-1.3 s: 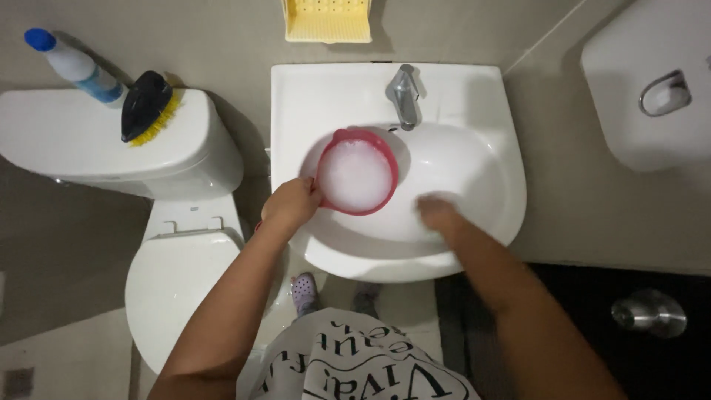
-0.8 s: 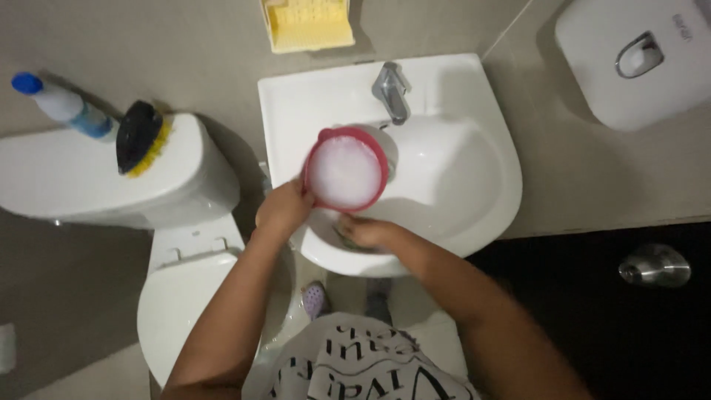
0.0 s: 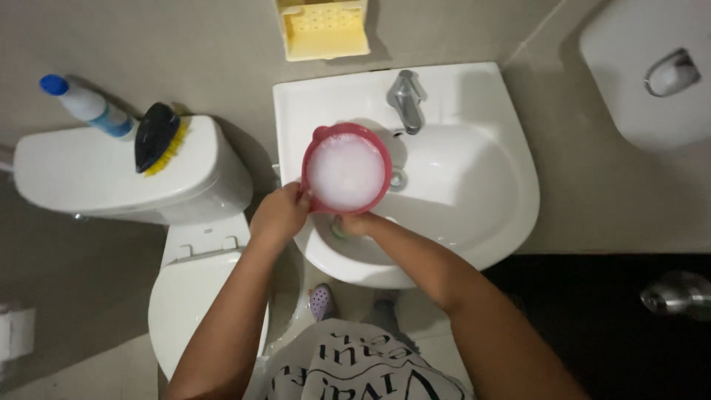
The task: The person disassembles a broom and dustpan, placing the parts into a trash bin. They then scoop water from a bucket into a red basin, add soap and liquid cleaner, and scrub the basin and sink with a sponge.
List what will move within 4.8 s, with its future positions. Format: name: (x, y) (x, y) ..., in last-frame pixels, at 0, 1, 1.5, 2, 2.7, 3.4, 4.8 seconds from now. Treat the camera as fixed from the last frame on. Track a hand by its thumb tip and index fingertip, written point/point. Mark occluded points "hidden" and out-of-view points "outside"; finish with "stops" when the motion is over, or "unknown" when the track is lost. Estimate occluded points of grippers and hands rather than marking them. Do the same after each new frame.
red plastic basin with handle: (345, 170) (362, 152) (378, 151) (391, 162) (402, 183) (413, 181) (420, 179)
green sponge: (339, 228) hidden hidden hidden hidden (393, 186) (401, 171)
left hand: (309, 192)/(304, 193) (339, 183)/(332, 186) (355, 181)/(348, 187) (368, 188)/(358, 187) (374, 201)/(370, 197) (383, 185)/(377, 189) (388, 187)/(386, 183)
right hand: (337, 222)/(328, 212) (433, 162)/(432, 162) (400, 208)/(377, 194) (443, 183)/(434, 176) (426, 170)/(420, 164) (403, 190)/(394, 175) (398, 179)/(403, 166)

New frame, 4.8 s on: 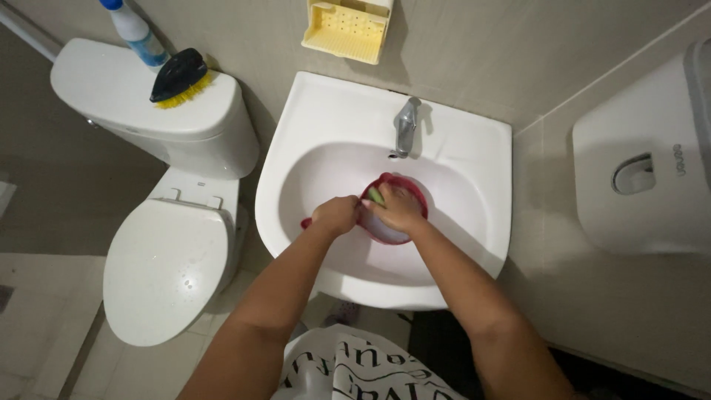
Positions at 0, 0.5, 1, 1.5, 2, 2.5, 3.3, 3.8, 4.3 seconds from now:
red plastic basin with handle: (392, 210) (377, 194) (379, 167) stops
green sponge: (377, 197) (364, 177) (300, 115) (302, 86) (312, 75) (345, 71) (377, 115) (403, 82) (432, 92)
left hand: (356, 209)/(357, 205) (342, 200)/(335, 197) (280, 140)/(284, 136) (275, 137)/(274, 122) (271, 121)/(273, 101) (272, 117)/(285, 93) (330, 127)/(338, 98) (377, 122)/(381, 85) (400, 123)/(396, 76)
right hand: (371, 204)/(380, 192) (364, 178)/(365, 175) (306, 136)/(297, 109) (314, 99)/(304, 74) (318, 90)/(304, 71) (333, 84)/(346, 62) (380, 121)/(382, 115) (415, 87)/(405, 77) (431, 97)/(432, 95)

